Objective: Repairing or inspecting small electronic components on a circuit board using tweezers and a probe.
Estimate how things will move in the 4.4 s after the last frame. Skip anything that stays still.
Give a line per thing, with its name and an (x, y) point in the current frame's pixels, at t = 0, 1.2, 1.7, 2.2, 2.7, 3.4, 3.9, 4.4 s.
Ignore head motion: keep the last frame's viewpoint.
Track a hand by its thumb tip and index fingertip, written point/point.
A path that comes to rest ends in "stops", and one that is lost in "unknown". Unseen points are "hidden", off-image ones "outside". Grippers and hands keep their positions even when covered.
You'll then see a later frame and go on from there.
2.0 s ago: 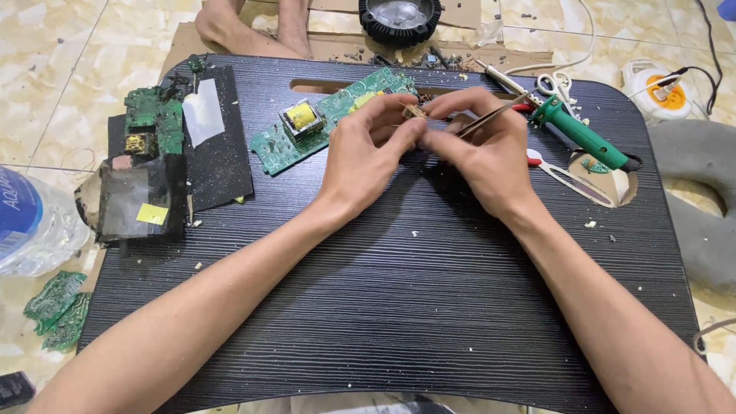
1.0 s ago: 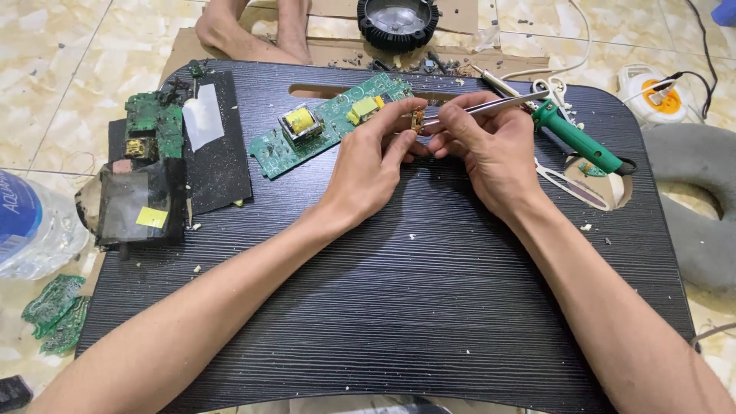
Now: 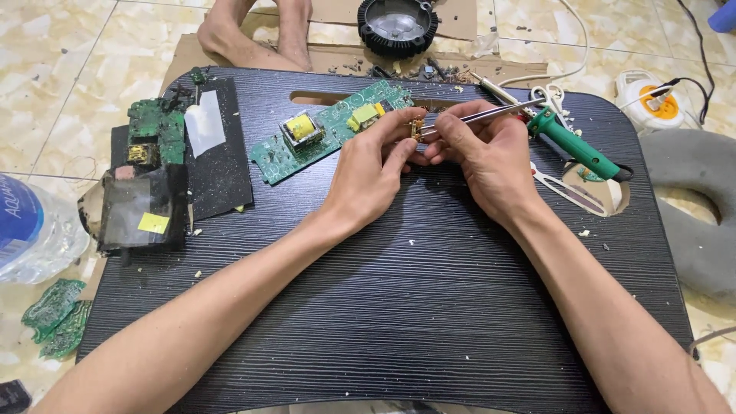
metal tweezers: (483, 115) (481, 116) (481, 117) (481, 116) (480, 115) (473, 114) (472, 111) (476, 101)
left hand: (406, 140)/(422, 108) (410, 140)/(422, 109) (414, 142)/(421, 114) (412, 144)/(428, 115) (412, 146)/(431, 118) (414, 134)/(414, 119) (414, 125)/(415, 115) (415, 128)/(413, 114)

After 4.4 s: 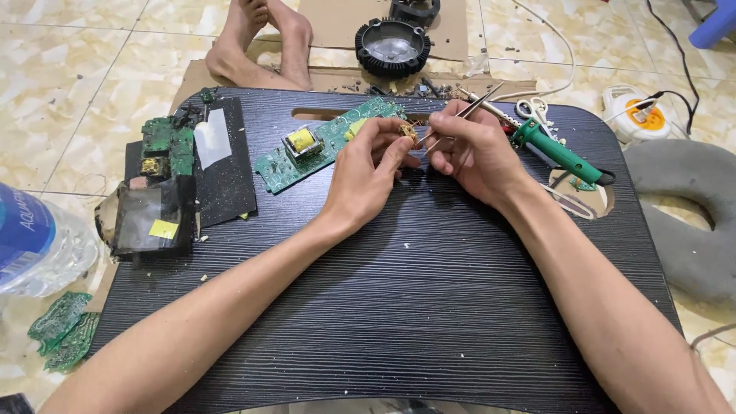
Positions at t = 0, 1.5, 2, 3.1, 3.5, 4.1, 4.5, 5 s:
small yellow-brown coil component: (408, 132) (405, 129) (408, 133) (398, 131) (390, 125) (378, 120) (399, 130) (405, 133)
metal tweezers: (462, 114) (453, 116) (455, 122) (453, 119) (446, 131) (444, 130) (457, 137) (444, 126)
left hand: (406, 139)/(405, 127) (406, 142)/(406, 114) (404, 138)/(408, 118) (400, 143)/(398, 120) (393, 132)/(390, 118) (379, 123)/(380, 111) (403, 140)/(399, 120) (403, 146)/(402, 121)
right hand: (435, 115)/(441, 122) (430, 118)/(431, 124) (436, 124)/(442, 133) (437, 113)/(439, 131) (426, 133)/(434, 147) (416, 140)/(422, 145) (436, 107)/(446, 144) (411, 142)/(417, 145)

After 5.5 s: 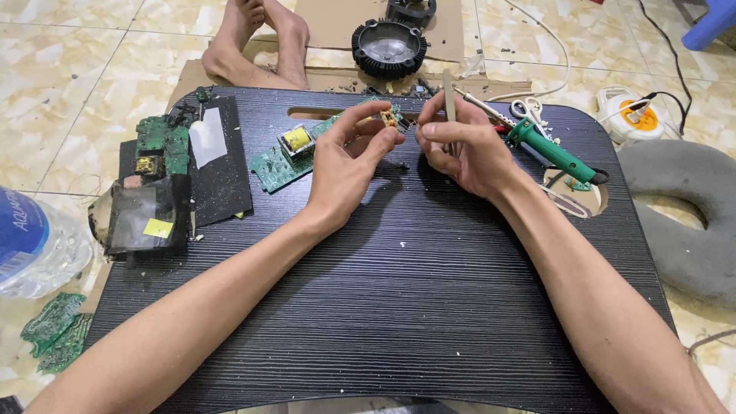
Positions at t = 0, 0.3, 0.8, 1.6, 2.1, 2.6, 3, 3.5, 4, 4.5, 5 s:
small yellow-brown coil component: (389, 118) (401, 127) (406, 134) (400, 139) (396, 135) (397, 128) (395, 136) (393, 138) (395, 141) (390, 136) (390, 136)
metal tweezers: (451, 113) (437, 116) (436, 115) (434, 117) (429, 117) (433, 114) (456, 118) (463, 116) (459, 116) (445, 109) (443, 109)
left hand: (395, 129)/(388, 102) (410, 144)/(399, 108) (396, 142)/(397, 127) (387, 138)/(393, 138) (384, 134)/(391, 137) (405, 149)/(396, 113) (399, 152)/(390, 129) (394, 154)/(392, 128) (400, 158)/(398, 135) (395, 151)/(390, 125) (398, 152)/(386, 126)
right hand: (425, 128)/(419, 114) (410, 139)/(404, 113) (409, 133)/(405, 119) (406, 142)/(402, 125) (401, 143)/(402, 125) (404, 137)/(406, 119) (466, 75)/(434, 119) (449, 86)/(460, 124) (486, 73)/(441, 119) (422, 110)/(424, 106) (417, 113)/(419, 111)

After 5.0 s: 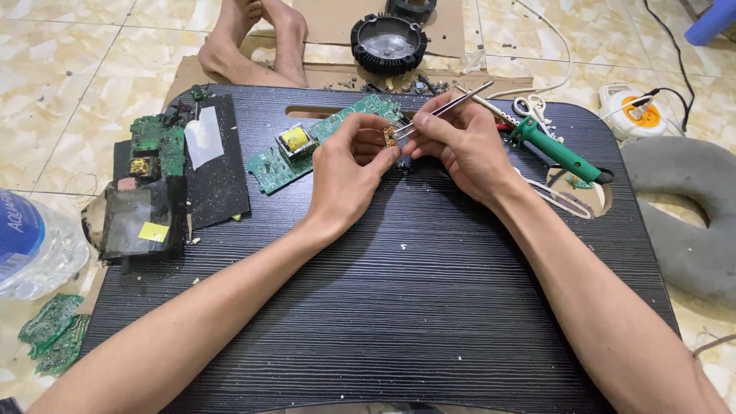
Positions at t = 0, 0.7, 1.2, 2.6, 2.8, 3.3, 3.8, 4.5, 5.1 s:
small yellow-brown coil component: (390, 136) (393, 143) (399, 149) (390, 139) (389, 143) (393, 136) (399, 143) (392, 138) (390, 136)
metal tweezers: (444, 108) (441, 112) (441, 114) (433, 115) (430, 117) (435, 112) (447, 112) (427, 115) (424, 116)
left hand: (398, 152)/(386, 125) (401, 156)/(394, 129) (403, 162)/(402, 135) (404, 154)/(382, 138) (407, 154)/(380, 141) (401, 145)/(391, 129) (406, 152)/(399, 140) (397, 152)/(389, 131) (396, 152)/(388, 131)
right hand: (417, 113)/(420, 111) (419, 113)/(419, 118) (424, 117)/(422, 121) (404, 146)/(401, 136) (404, 153)/(402, 138) (414, 130)/(408, 121) (422, 132)/(423, 115) (405, 144)/(402, 133) (404, 142)/(403, 134)

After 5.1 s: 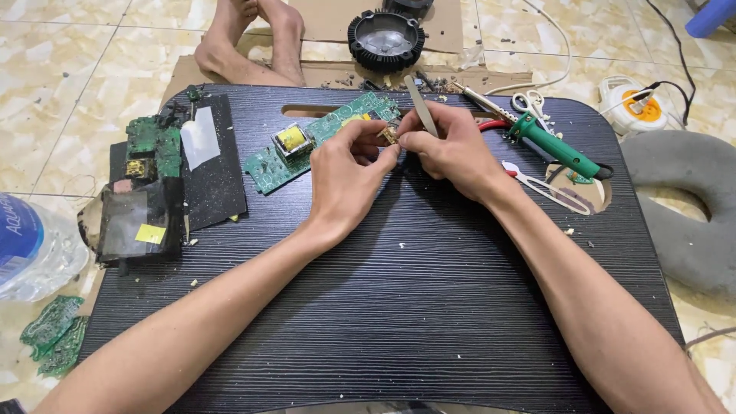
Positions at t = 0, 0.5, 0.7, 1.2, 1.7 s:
left hand: (394, 150)/(386, 130) (397, 148)/(387, 127) (400, 145)/(390, 129) (406, 145)/(394, 143) (396, 139)/(382, 139)
right hand: (403, 140)/(402, 132) (407, 138)/(405, 133) (415, 132)/(410, 130) (413, 117)/(412, 116) (412, 133)/(412, 129)

